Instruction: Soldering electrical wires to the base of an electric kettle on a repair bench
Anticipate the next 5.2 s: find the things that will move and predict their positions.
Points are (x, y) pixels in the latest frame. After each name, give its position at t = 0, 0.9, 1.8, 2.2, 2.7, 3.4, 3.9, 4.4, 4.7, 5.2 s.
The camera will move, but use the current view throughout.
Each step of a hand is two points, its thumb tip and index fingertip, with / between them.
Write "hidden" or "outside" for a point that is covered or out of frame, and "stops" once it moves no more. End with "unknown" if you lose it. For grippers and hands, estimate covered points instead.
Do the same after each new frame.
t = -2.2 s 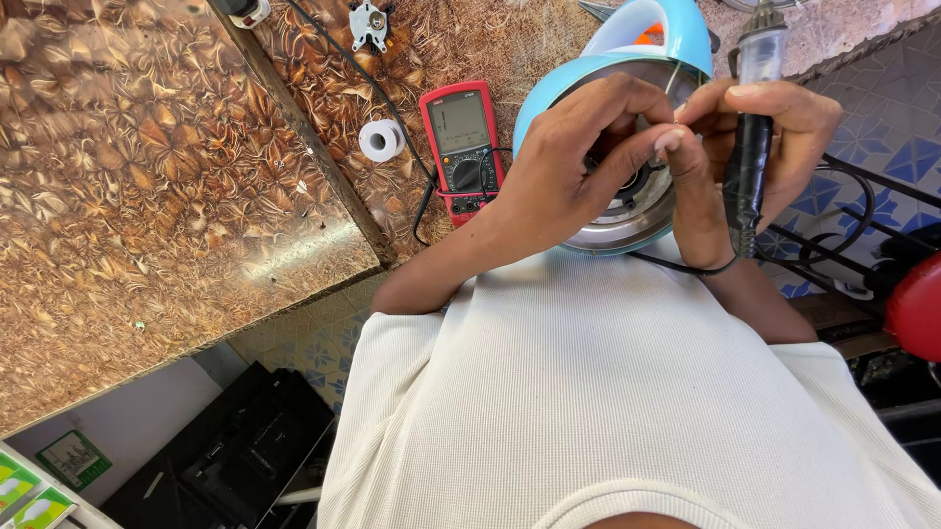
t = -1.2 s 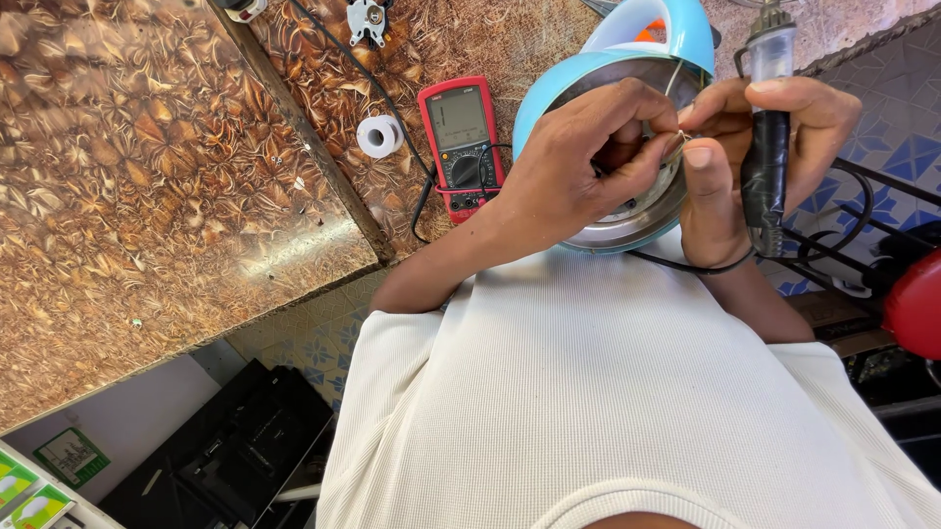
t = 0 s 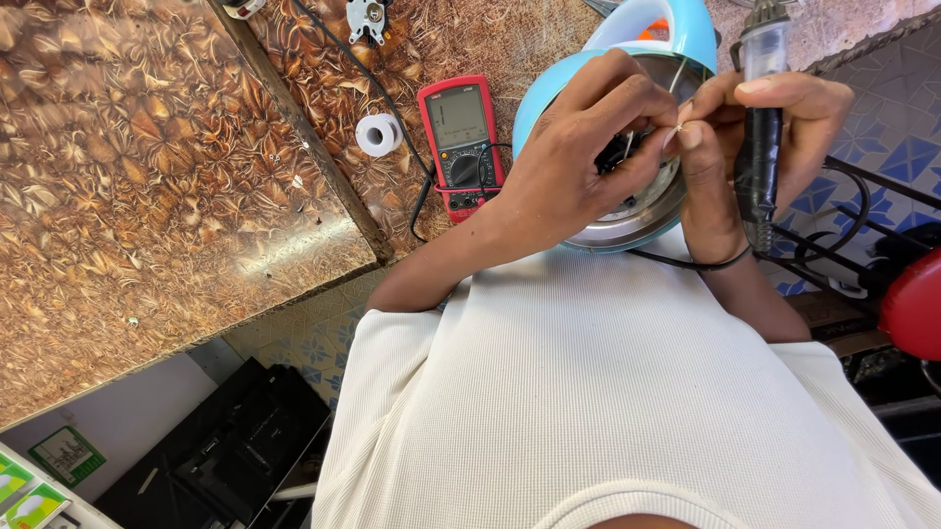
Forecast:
black and clear soldering iron: (763, 103) (776, 104) (766, 142) (780, 125) (784, 121) (832, 145) (790, 141) (789, 141) (781, 131) (767, 123)
thin white kettle wires: (678, 126) (683, 124) (687, 135) (690, 138) (699, 147) (689, 146) (693, 144) (695, 143) (695, 150) (700, 153)
left hand: (672, 127)/(670, 127) (675, 124)/(667, 134) (675, 137)/(691, 132) (682, 142)/(681, 136) (686, 142)/(677, 149) (669, 134)/(664, 145) (646, 147)/(657, 144) (672, 146)/(669, 144) (673, 141)/(666, 144) (681, 144)/(666, 141)
right hand: (691, 127)/(752, 103) (698, 120)/(756, 104) (703, 136)/(733, 166) (723, 129)/(746, 148) (721, 143)/(749, 150) (761, 146)/(806, 169) (711, 132)/(739, 159) (721, 146)/(738, 167) (713, 152)/(736, 164) (733, 134)/(738, 151)

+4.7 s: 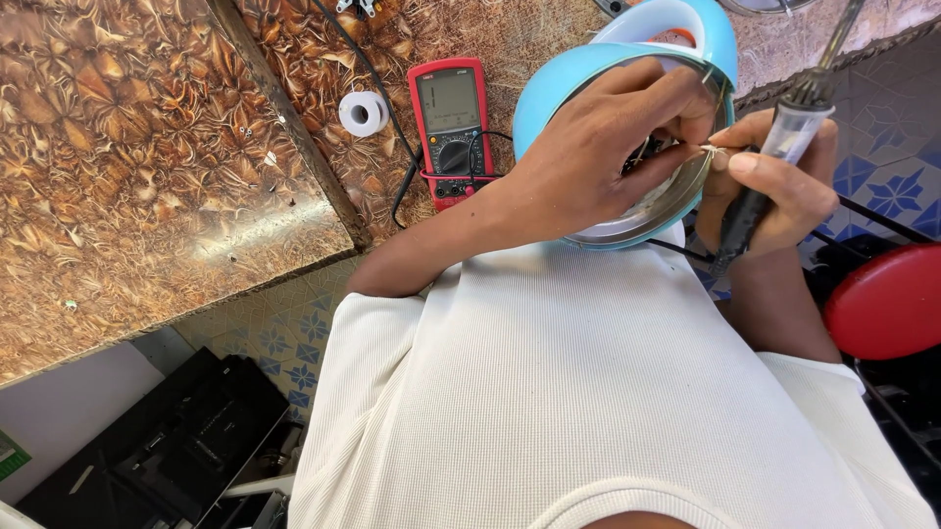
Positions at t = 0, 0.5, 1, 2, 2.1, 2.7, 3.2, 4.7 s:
black and clear soldering iron: (790, 135) (771, 128) (844, 123) (766, 167) (763, 178) (754, 171) (829, 170) (824, 117)
light blue electric kettle: (625, 137) (629, 135) (629, 137) (631, 140) (633, 139) (639, 134) (648, 134) (649, 134)
thin white kettle wires: (707, 148) (708, 153) (707, 143) (699, 142) (697, 140) (701, 128) (720, 129) (716, 133)
left hand: (688, 139)/(685, 140) (696, 142)/(685, 137) (697, 136)/(672, 136) (698, 141)/(721, 134) (697, 136)/(722, 130) (693, 125)/(722, 108) (709, 127)/(715, 130) (696, 130)/(702, 129)
right hand: (720, 153)/(744, 165) (735, 137)/(742, 153) (751, 147)/(811, 152) (712, 164)/(710, 186) (714, 161)/(725, 200) (729, 162)/(721, 186) (762, 172)/(787, 198) (739, 133)/(805, 139)

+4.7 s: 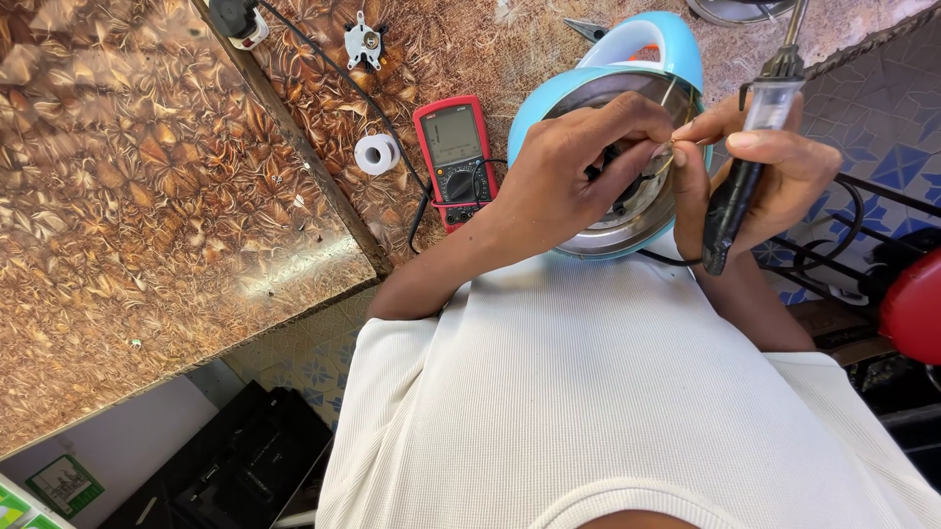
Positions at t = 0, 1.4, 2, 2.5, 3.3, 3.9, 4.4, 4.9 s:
black and clear soldering iron: (765, 121) (761, 113) (766, 112) (760, 113) (750, 129) (748, 128) (792, 127) (784, 129)
thin white kettle wires: (670, 144) (676, 139) (677, 140) (673, 138) (674, 132) (671, 131) (682, 135) (691, 136)
left hand: (653, 142)/(660, 141) (673, 153)/(669, 146) (667, 144)/(669, 139) (665, 145)/(659, 144) (666, 135)/(659, 133) (674, 147)/(678, 124) (673, 141)/(673, 136) (675, 144)/(681, 135)
right hand: (691, 142)/(749, 142) (687, 141)/(748, 135) (693, 137)/(752, 134) (690, 138)/(744, 135) (686, 141)/(728, 155) (684, 144)/(724, 150) (725, 140)/(765, 157) (713, 135)/(747, 158)

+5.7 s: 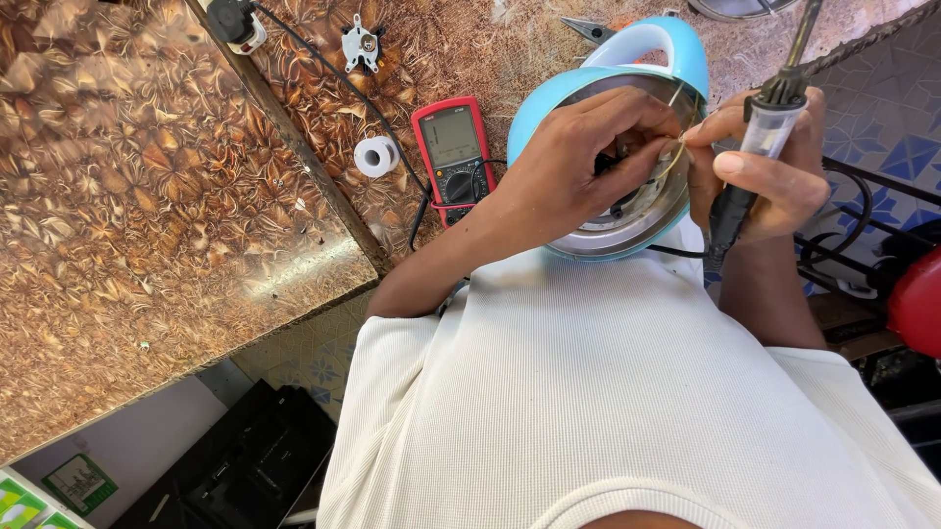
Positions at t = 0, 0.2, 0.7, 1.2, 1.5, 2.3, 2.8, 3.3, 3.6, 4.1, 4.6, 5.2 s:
black and clear soldering iron: (765, 135) (748, 130) (741, 127) (771, 154) (753, 159) (771, 120) (770, 134) (757, 167) (752, 167) (729, 134) (730, 118) (761, 111)
thin white kettle wires: (681, 141) (682, 146) (688, 149) (684, 151) (673, 158) (669, 154) (669, 150) (671, 152) (668, 151) (657, 147) (656, 142) (674, 145)
left hand: (665, 147)/(671, 139) (669, 152)/(676, 144) (675, 156)/(675, 146) (664, 156)/(672, 145) (662, 160)/(667, 153) (658, 154)/(651, 155) (658, 153)/(653, 150) (657, 154)/(658, 152) (656, 155)/(653, 149) (651, 147)/(662, 129) (647, 141)/(650, 139) (662, 146)/(666, 150)
right hand: (696, 134)/(730, 164) (693, 136)/(709, 150) (695, 150)/(698, 153) (693, 141)/(735, 177) (684, 156)/(721, 180) (727, 145)/(764, 139) (681, 156)/(749, 166) (685, 159)/(718, 200) (682, 160)/(715, 200) (672, 149)/(706, 163) (666, 143)/(711, 144) (690, 149)/(748, 129)

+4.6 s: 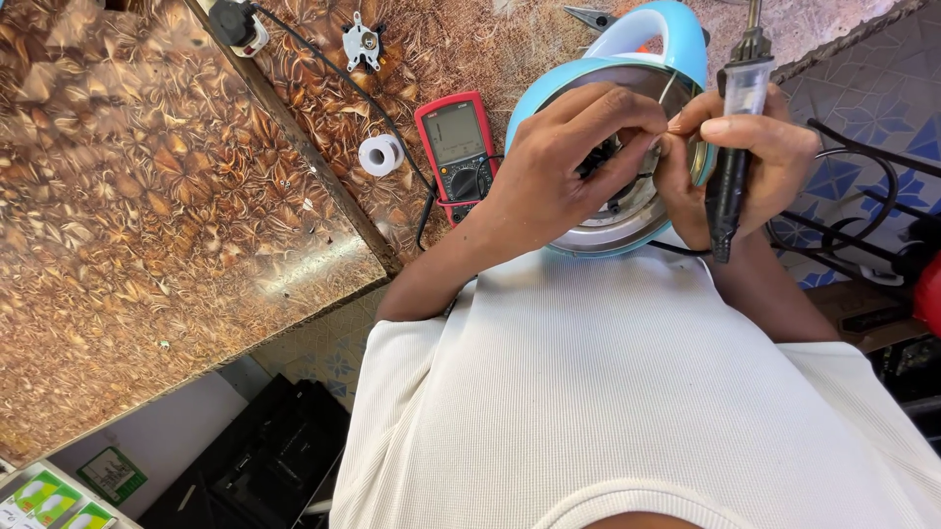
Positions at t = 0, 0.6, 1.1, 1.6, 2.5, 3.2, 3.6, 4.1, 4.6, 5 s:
black and clear soldering iron: (743, 106) (775, 98) (762, 99) (756, 92) (764, 88) (765, 104) (769, 117) (783, 123) (756, 125) (775, 118)
thin white kettle wires: (663, 134) (682, 136) (674, 133) (674, 132) (673, 135) (674, 133) (686, 140) (688, 137) (699, 155) (694, 161)
left hand: (653, 133)/(657, 131) (670, 138)/(673, 142) (665, 139)/(681, 118) (662, 142)/(676, 140) (660, 144)/(665, 143) (665, 132)/(675, 123) (670, 139)/(679, 127) (669, 143)/(671, 140) (685, 159)/(689, 150) (680, 159)/(681, 163)
right hand: (674, 134)/(722, 133) (699, 141)/(761, 117) (687, 136)/(751, 124) (687, 131)/(745, 116) (685, 132)/(762, 110) (685, 132)/(750, 129) (732, 149)/(760, 145) (701, 141)/(759, 152) (727, 143)/(727, 150) (728, 149)/(737, 142)

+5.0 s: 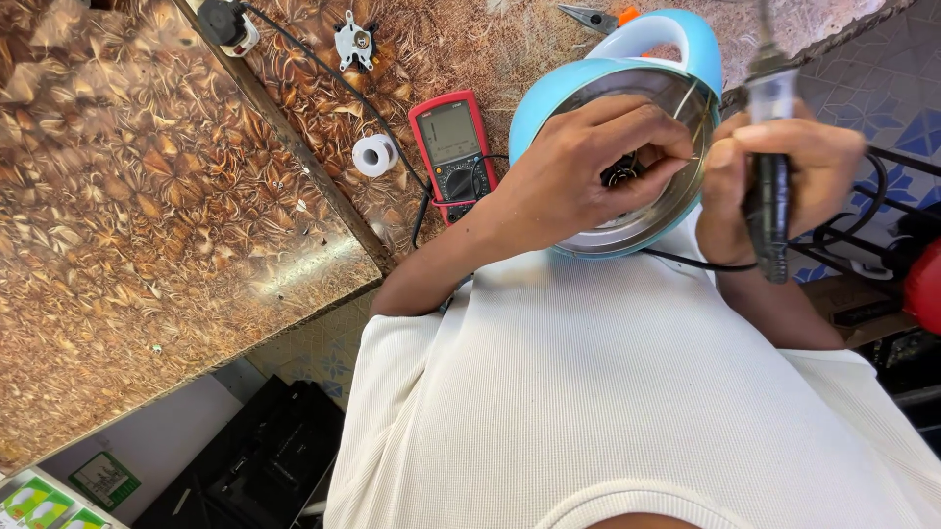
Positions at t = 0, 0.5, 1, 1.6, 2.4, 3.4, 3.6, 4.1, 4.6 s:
black and clear soldering iron: (772, 115) (772, 161) (769, 163) (752, 137) (792, 163) (746, 157) (737, 151) (782, 125) (716, 123)
light blue electric kettle: (617, 147) (604, 151) (595, 153) (601, 150) (601, 151) (604, 149) stops
thin white kettle wires: (691, 159) (681, 152) (676, 160) (688, 161) (689, 161) (688, 168) (685, 166) (675, 165) (636, 148)
left hand: (677, 156)/(678, 160) (666, 155)/(669, 152) (663, 158)/(660, 164) (675, 166)/(672, 162) (674, 163)/(672, 163) (675, 169)/(670, 166) (675, 173)/(669, 167) (669, 161)/(658, 157) (671, 156)/(648, 136)
right hand: (725, 146)/(734, 139) (701, 143)/(740, 188) (694, 158)/(734, 191) (698, 165)/(717, 165) (701, 167)/(756, 192) (721, 169)/(712, 181) (713, 164)/(703, 175) (740, 146)/(774, 148) (662, 161)/(707, 146)

